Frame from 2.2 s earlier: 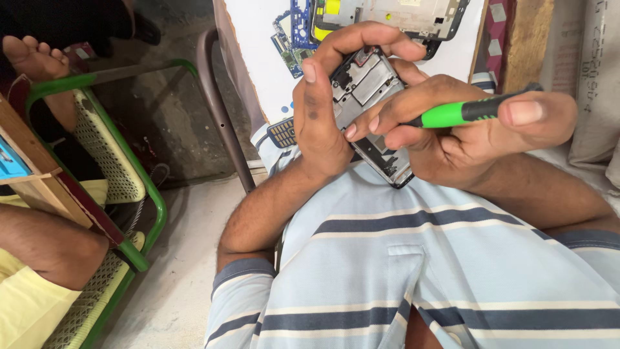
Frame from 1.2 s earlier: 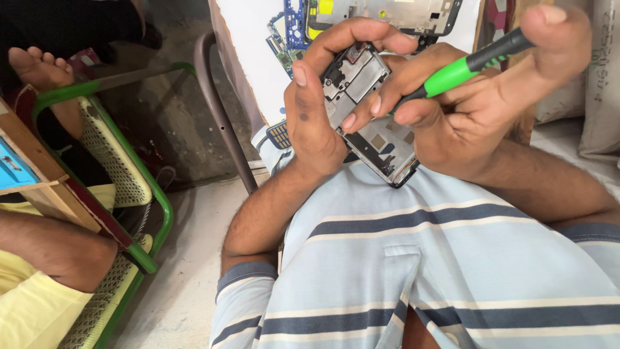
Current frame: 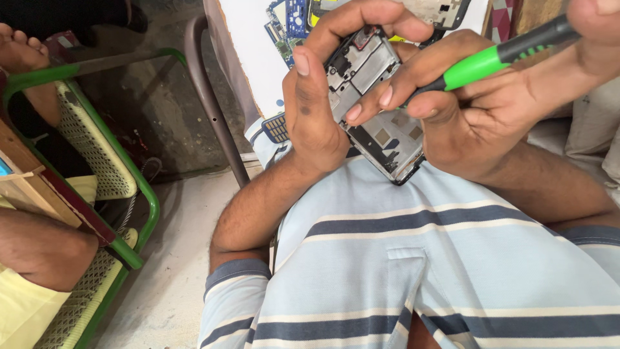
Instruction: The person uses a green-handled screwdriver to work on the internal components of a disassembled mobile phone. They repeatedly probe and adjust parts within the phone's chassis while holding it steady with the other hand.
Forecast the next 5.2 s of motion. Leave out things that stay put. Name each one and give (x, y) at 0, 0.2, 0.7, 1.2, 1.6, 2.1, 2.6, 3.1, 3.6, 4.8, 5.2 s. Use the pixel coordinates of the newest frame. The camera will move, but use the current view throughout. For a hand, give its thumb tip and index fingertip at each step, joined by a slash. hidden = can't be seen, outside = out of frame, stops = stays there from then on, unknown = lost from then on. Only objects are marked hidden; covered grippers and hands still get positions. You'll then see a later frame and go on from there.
green and black screwdriver: (472, 69) (475, 78) (473, 92) (473, 89) (463, 91) (464, 101) (476, 79) (464, 92) (455, 81) (423, 98) (419, 103)
opened phone chassis: (373, 104) (376, 103) (374, 106) (376, 105) (373, 105) (373, 106) (376, 100) (378, 106) (371, 113) (379, 142) (377, 145)
left hand: (290, 64)/(388, 25) (291, 66)/(393, 27) (291, 72)/(392, 29) (292, 68)/(391, 30) (288, 63)/(390, 31) (290, 66)/(392, 36) (287, 56)/(387, 37) (294, 59)/(396, 37) (281, 64)/(383, 28) (297, 74)/(379, 53) (297, 72)/(376, 54)
right hand: (416, 118)/(413, 82) (412, 120)/(420, 74) (415, 131)/(409, 104) (419, 130)/(408, 107) (414, 130)/(410, 113) (415, 134)/(411, 117) (425, 130)/(417, 101) (410, 136)/(401, 109) (403, 106)/(512, 44) (386, 122)/(444, 69) (383, 120)/(436, 72)

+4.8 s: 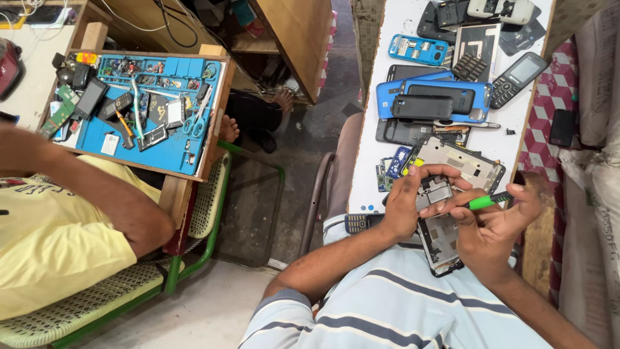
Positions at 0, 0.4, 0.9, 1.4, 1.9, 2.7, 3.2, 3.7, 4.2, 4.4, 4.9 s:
green and black screwdriver: (480, 203) (476, 205) (478, 207) (481, 210) (479, 200) (489, 201) (495, 191) (489, 194) (492, 198) (495, 196) (490, 201)
opened phone chassis: (442, 223) (439, 225) (439, 226) (439, 222) (439, 209) (442, 210) stops
right hand: (452, 210)/(496, 190) (450, 209)/(491, 191) (451, 211)/(492, 197) (454, 216)/(500, 197) (450, 205)/(498, 186) (457, 203)/(517, 186) (465, 199)/(524, 175) (461, 198)/(512, 177) (465, 203)/(516, 182) (466, 203)/(520, 181) (460, 204)/(513, 187)

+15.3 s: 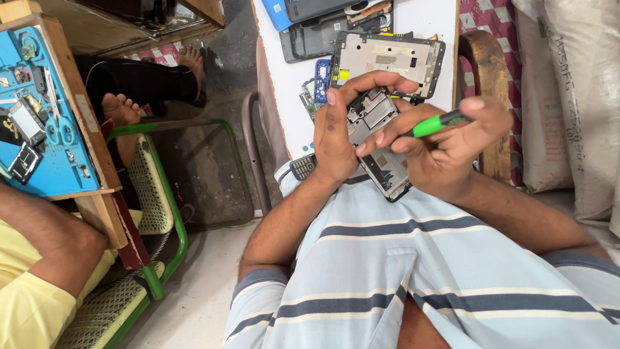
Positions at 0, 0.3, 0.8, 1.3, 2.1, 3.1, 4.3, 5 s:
right hand: (400, 139)/(448, 108) (394, 142)/(437, 112) (399, 141)/(442, 107) (389, 150)/(390, 137) (383, 149)/(381, 140) (390, 148)/(409, 120) (400, 138)/(444, 101) (396, 139)/(449, 100)

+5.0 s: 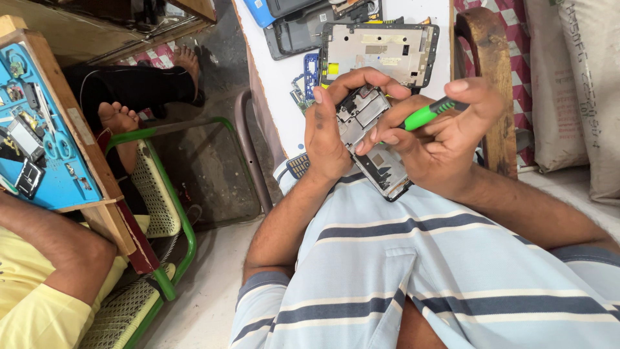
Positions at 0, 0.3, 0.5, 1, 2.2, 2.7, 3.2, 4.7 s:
green and black screwdriver: (418, 118) (414, 118) (414, 121) (416, 114) (417, 120) (421, 112) (423, 104) (418, 122)
right hand: (386, 135)/(437, 92) (381, 133)/(427, 95) (384, 134)/(425, 101) (384, 134)/(429, 89) (386, 137)/(429, 99) (388, 124)/(436, 87) (390, 122)/(446, 74) (386, 135)/(428, 104)

